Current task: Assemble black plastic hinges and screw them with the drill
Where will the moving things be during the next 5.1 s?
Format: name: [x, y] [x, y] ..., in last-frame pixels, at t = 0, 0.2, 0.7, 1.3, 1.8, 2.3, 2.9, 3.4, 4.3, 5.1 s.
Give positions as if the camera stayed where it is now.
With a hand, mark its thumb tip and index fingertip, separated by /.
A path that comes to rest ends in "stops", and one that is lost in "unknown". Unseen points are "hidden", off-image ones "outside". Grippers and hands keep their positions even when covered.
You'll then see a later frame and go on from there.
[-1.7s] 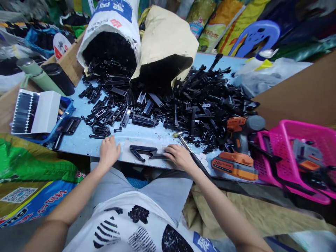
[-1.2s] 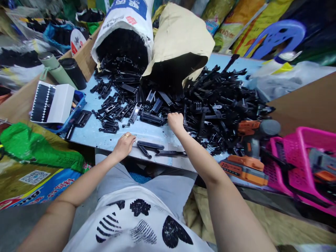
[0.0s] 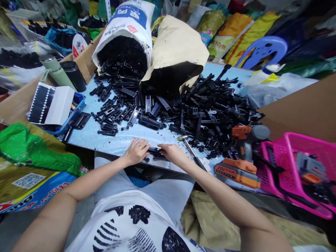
black plastic hinge: [153, 152] [157, 153] [171, 216] [153, 141] [154, 125] [150, 128] stops
black plastic hinge: hidden hidden hidden hidden [158, 100] [156, 141] [156, 146] [157, 144] [154, 148] [157, 155]
left hand: [148, 152]/[151, 146] [154, 158]/[156, 148] [159, 193]/[158, 192] [156, 148]/[154, 135] [156, 126]/[155, 115] [116, 113]/[113, 109] [149, 142]/[151, 136] [152, 142]/[156, 136] [150, 149]/[153, 142] [156, 160]/[155, 150]
right hand: [162, 152]/[158, 149] [163, 160]/[160, 151] [194, 215]/[179, 202] [181, 124]/[176, 122] [160, 102]/[164, 98] [157, 147]/[159, 141] [158, 141]/[155, 133] [153, 148]/[154, 135] [165, 159]/[168, 156] [163, 159]/[166, 157]

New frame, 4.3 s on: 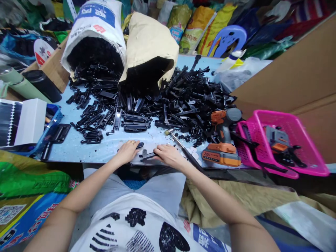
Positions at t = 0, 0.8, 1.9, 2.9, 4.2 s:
black plastic hinge: [141, 148] [145, 155] [140, 153] stops
left hand: [138, 150]/[140, 143] [145, 160]/[142, 151] [120, 147]/[122, 148] [125, 151]/[128, 146] [132, 152]/[135, 147]
right hand: [153, 157]/[157, 153] [151, 158]/[154, 155] [185, 139]/[183, 135] [185, 144]/[184, 142] [183, 137]/[182, 136]

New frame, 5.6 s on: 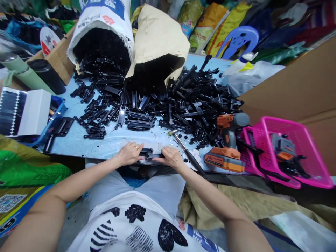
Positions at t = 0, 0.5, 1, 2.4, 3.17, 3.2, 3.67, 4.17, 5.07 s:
black plastic hinge: [147, 153] [159, 181] [139, 135] [135, 134] stops
black plastic hinge: hidden hidden hidden [146, 146] [149, 143] [148, 142] [146, 143] [141, 149] [147, 153]
left hand: [142, 158]/[140, 147] [146, 186]/[158, 163] [133, 126]/[131, 118] [139, 144]/[141, 136] [143, 146]/[146, 135] [142, 145]/[145, 134] [140, 143]/[145, 135] [133, 145]/[134, 134] [145, 154]/[146, 146]
right hand: [154, 159]/[164, 155] [166, 159]/[154, 143] [142, 106]/[142, 105] [147, 141]/[143, 131] [148, 148]/[149, 133] [148, 147]/[149, 133] [145, 148]/[148, 133] [145, 136]/[144, 126] [157, 161]/[160, 157]

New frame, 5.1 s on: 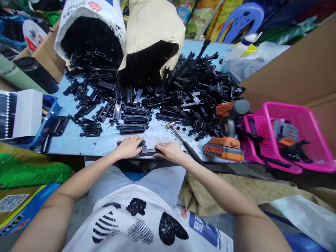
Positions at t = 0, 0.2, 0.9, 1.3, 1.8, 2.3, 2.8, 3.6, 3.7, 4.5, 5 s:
black plastic hinge: [144, 148] [143, 148] [140, 144] [139, 144] [137, 145] [144, 145] [154, 189] [135, 137] [136, 137] [129, 138] [129, 138]
black plastic hinge: hidden hidden hidden hidden hidden hidden hidden hidden hidden [121, 95] [143, 144]
left hand: [142, 149]/[144, 140] [146, 157]/[142, 142] [118, 127]/[120, 123] [115, 132]/[115, 130] [125, 141]/[127, 139] [136, 152]/[140, 143] [141, 168]/[139, 169] [134, 142]/[136, 134] [132, 141]/[135, 134] [100, 112]/[97, 111] [134, 147]/[135, 142]
right hand: [155, 155]/[158, 151] [153, 154]/[157, 150] [156, 150]/[159, 146] [178, 128]/[178, 127] [155, 136]/[156, 136] [151, 150]/[150, 142] [167, 181]/[167, 175] [159, 114]/[160, 112] [152, 111]/[153, 109] [122, 101]/[123, 98] [150, 146]/[150, 137]

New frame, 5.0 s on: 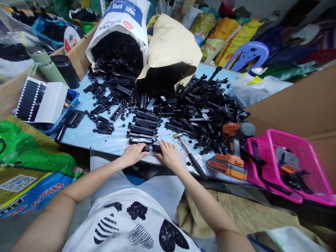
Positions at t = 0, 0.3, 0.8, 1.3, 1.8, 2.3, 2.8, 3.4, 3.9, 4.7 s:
black plastic hinge: [152, 148] [158, 150] [157, 146] [158, 148] [150, 159] [147, 151] [147, 152] [152, 158] [145, 152] [145, 152]
left hand: [144, 150]/[145, 145] [148, 148]/[150, 140] [150, 149]/[152, 140] [152, 147]/[157, 140] [142, 159]/[144, 149] [141, 150]/[147, 147] [141, 152]/[146, 147] [151, 164]/[148, 152] [142, 137]/[142, 130] [129, 144]/[128, 141]
right hand: [159, 151]/[159, 143] [159, 148]/[156, 138] [158, 150]/[156, 137] [155, 153]/[156, 138] [185, 127]/[185, 119] [176, 157]/[169, 154] [169, 152]/[171, 149] [159, 163]/[163, 161] [164, 142]/[166, 135] [181, 134]/[179, 132]

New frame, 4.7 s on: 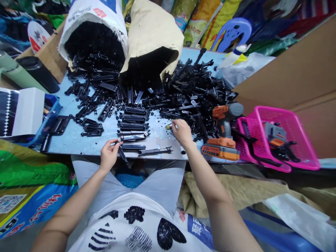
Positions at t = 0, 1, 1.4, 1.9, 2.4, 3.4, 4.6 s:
black plastic hinge: [134, 148] [132, 149] [137, 148] [142, 149] [157, 206] [131, 150] [131, 150]
left hand: [119, 143]/[118, 140] [120, 151]/[122, 145] [129, 156]/[132, 149] [136, 159]/[137, 145] [137, 179]/[138, 179] [144, 118]/[135, 111] [151, 124]/[143, 114]
right hand: [172, 124]/[170, 122] [146, 144]/[144, 143] [146, 148]/[142, 146] [148, 154]/[157, 149] [169, 201]/[165, 185] [206, 116]/[212, 121] unknown

